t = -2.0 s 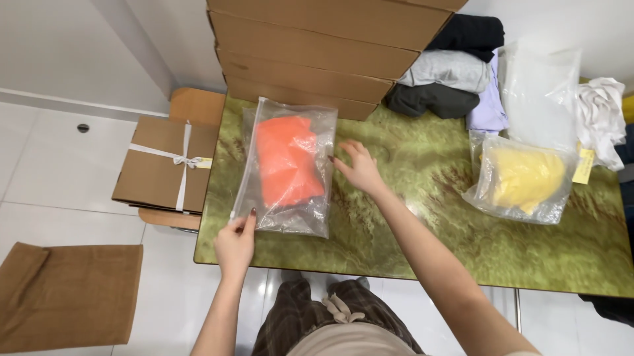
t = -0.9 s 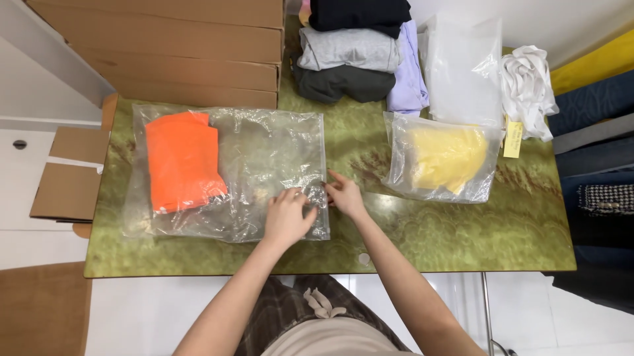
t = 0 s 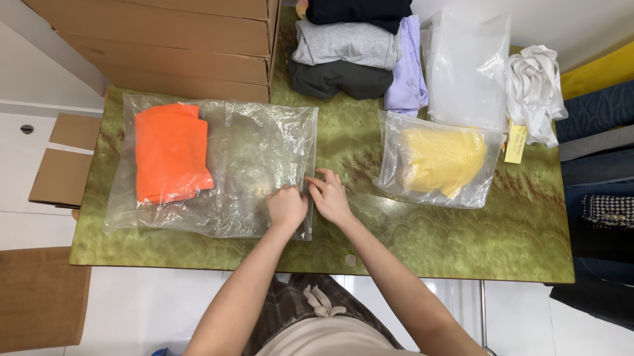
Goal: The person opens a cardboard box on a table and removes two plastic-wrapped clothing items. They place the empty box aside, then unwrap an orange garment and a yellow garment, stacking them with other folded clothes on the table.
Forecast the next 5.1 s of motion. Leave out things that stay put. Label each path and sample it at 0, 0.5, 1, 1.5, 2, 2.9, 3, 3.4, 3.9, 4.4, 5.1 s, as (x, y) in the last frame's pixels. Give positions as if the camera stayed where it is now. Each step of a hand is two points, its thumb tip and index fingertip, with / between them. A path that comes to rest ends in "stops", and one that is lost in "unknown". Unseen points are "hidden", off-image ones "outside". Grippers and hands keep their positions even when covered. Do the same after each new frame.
orange folded garment: (171, 153) (171, 153) (171, 153) (171, 153) (186, 143) (296, 177) (314, 184) (331, 183) (354, 180) (339, 177) (333, 181)
clear plastic zip bag: (216, 168) (222, 167) (236, 168) (275, 175) (285, 179) (253, 186) (251, 187) (231, 186) (192, 188) (192, 182) (192, 182)
left hand: (307, 197)/(297, 197) (291, 190)/(288, 190) (286, 201)/(284, 200) (116, 194)/(111, 187) (138, 196)/(128, 188) (165, 196)/(133, 186) (163, 191)/(132, 184) (268, 177)/(252, 154) (245, 175)/(227, 153) (318, 159)/(308, 143) (323, 160)/(296, 145)
right hand: (310, 186)/(306, 180) (303, 190)/(301, 182) (227, 179)/(217, 167) (152, 195)/(135, 174) (188, 193)/(197, 189) (298, 211)/(300, 161) (311, 212)/(323, 169) (323, 210)/(345, 171) (346, 204)/(369, 170) (350, 205)/(382, 179) (352, 190)/(361, 185)

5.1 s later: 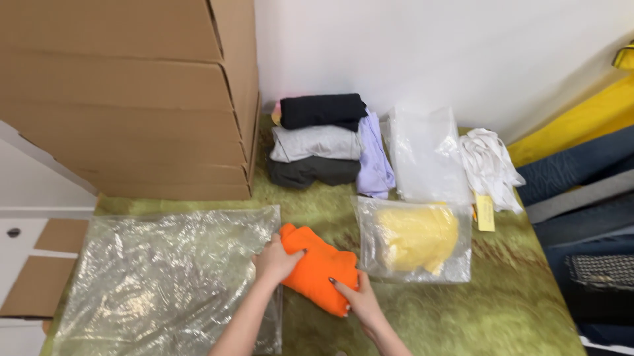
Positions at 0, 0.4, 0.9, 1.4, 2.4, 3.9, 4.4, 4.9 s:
orange folded garment: (317, 269) (323, 189) (326, 76) (326, 95) (333, 101) stops
clear plastic zip bag: (173, 282) (173, 282) (173, 282) (173, 282) (194, 258) (284, 271) (252, 281) (245, 287)
left hand: (304, 249)/(279, 236) (303, 176)/(278, 172) (310, 78)/(285, 70) (317, 108)/(300, 91) (237, 306)/(211, 290) (182, 309)/(177, 283) (161, 300)/(163, 278) (182, 294)/(164, 280)
right hand: (334, 280)/(344, 272) (339, 203)/(354, 180) (344, 75)/(364, 61) (344, 97)/(351, 85) (285, 276)/(294, 264) (305, 275)/(304, 273) (172, 289)/(184, 288) (248, 272)/(262, 251)

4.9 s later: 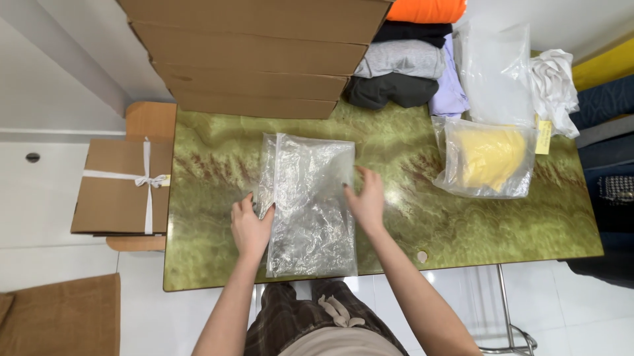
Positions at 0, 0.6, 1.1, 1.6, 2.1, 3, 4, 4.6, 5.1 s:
yellow folded garment: (490, 157) (490, 157) (490, 157) (490, 157) (490, 157) (439, 176) (339, 170) stops
clear plastic zip bag: (310, 206) (344, 211) (500, 147) (512, 77) (501, 77) stops
clear plastic zip bag: (485, 159) (485, 159) (485, 159) (485, 159) (485, 159) (435, 185) (390, 184) (373, 182) (380, 184)
left hand: (273, 209)/(252, 196) (311, 204)/(303, 212) (464, 148)/(456, 146) (492, 78)/(486, 68) (491, 109)/(477, 92) (392, 191)/(388, 195) (452, 228)/(450, 224) (448, 211)/(433, 194) (410, 205)/(395, 186)
right hand: (343, 186)/(356, 167) (381, 199)/(382, 199) (548, 146)/(546, 141) (551, 71)/(566, 56) (550, 97)/(561, 85) (464, 177)/(465, 174) (434, 182)/(435, 181) (444, 171)/(448, 161) (440, 183)/(442, 167)

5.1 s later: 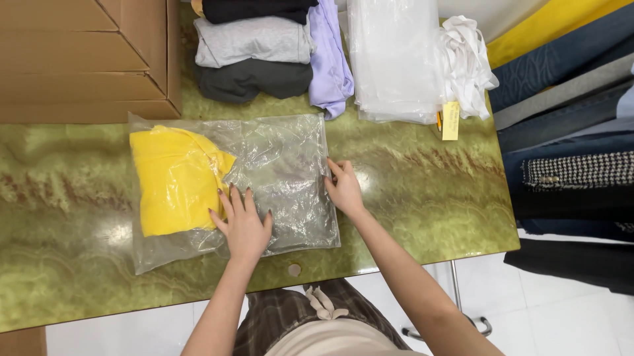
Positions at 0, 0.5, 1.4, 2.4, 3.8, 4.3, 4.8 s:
yellow folded garment: (179, 180) (179, 180) (179, 180) (215, 175) (399, 181) (403, 187) (402, 178)
clear plastic zip bag: (236, 190) (234, 186) (232, 201) (253, 187) (236, 187) stops
left hand: (267, 214)/(249, 192) (329, 202)/(308, 202) (315, 199)/(305, 212) (162, 238)/(150, 227) (233, 180)/(217, 169) (408, 158)/(380, 148) (400, 156)/(373, 152)
right hand: (326, 181)/(328, 162) (317, 179)/(319, 179) (227, 201)/(203, 180) (219, 220)/(222, 212) (390, 193)/(416, 156) (435, 200)/(439, 204) (429, 173)/(432, 168)

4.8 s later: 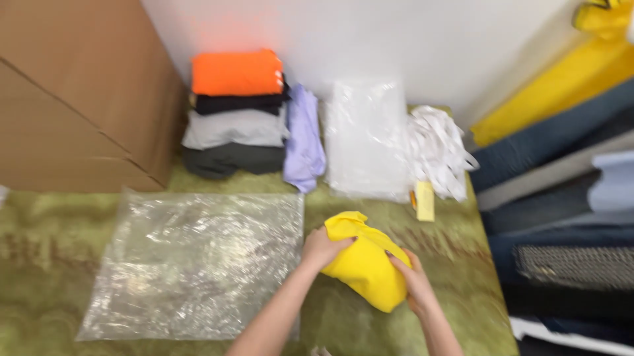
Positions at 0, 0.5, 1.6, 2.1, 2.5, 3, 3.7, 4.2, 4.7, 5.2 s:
yellow folded garment: (367, 260) (280, 130) (231, 73) stops
clear plastic zip bag: (198, 265) (198, 265) (198, 265) (202, 269) (237, 276) (265, 275) (218, 287) (189, 275) (188, 280) (204, 270)
left hand: (355, 238)/(335, 230) (258, 120)/(247, 123) (202, 196)/(183, 180) (181, 271)/(156, 260) (193, 278)/(170, 266) (215, 239)/(208, 217) (188, 293)/(179, 268) (146, 281)/(156, 263) (176, 285)/(163, 262) (177, 248)/(180, 239)
right hand: (390, 257)/(401, 250) (298, 114)/(325, 97) (294, 197)/(302, 181) (291, 258)/(297, 252) (323, 254)/(323, 252) (356, 261)/(356, 262) (261, 255)/(262, 263) (171, 263)/(175, 269) (221, 235)/(224, 224) (249, 219)/(250, 211)

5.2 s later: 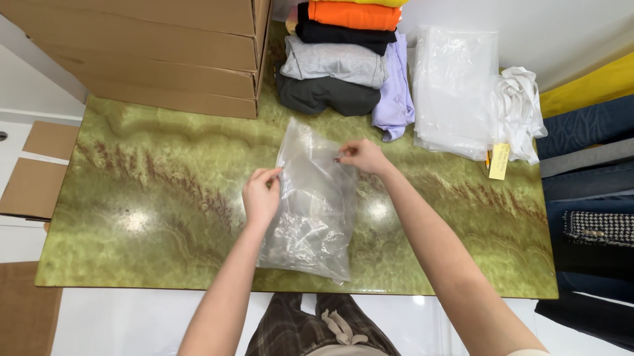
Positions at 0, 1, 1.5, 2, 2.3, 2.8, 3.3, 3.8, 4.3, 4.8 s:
clear plastic zip bag: (309, 203) (334, 182) (331, 184) (334, 185) (335, 191) (331, 211) (331, 210) (324, 200) (329, 133) (323, 139)
left hand: (278, 180)/(282, 171) (286, 225)/(277, 223) (283, 228)/(271, 225) (285, 224)/(282, 227) (272, 226)/(276, 231) (274, 238)/(274, 249) (269, 232)/(256, 250) (277, 228)/(265, 231) (266, 152)/(262, 152) (274, 145)/(270, 149)
right hand: (341, 160)/(340, 152) (389, 197)/(388, 205) (385, 207)/(387, 208) (390, 208)/(391, 211) (397, 212)/(397, 215) (394, 226)/(395, 225) (386, 221)/(394, 220) (376, 208)/(378, 206) (378, 160)/(377, 156) (377, 149)/(378, 156)

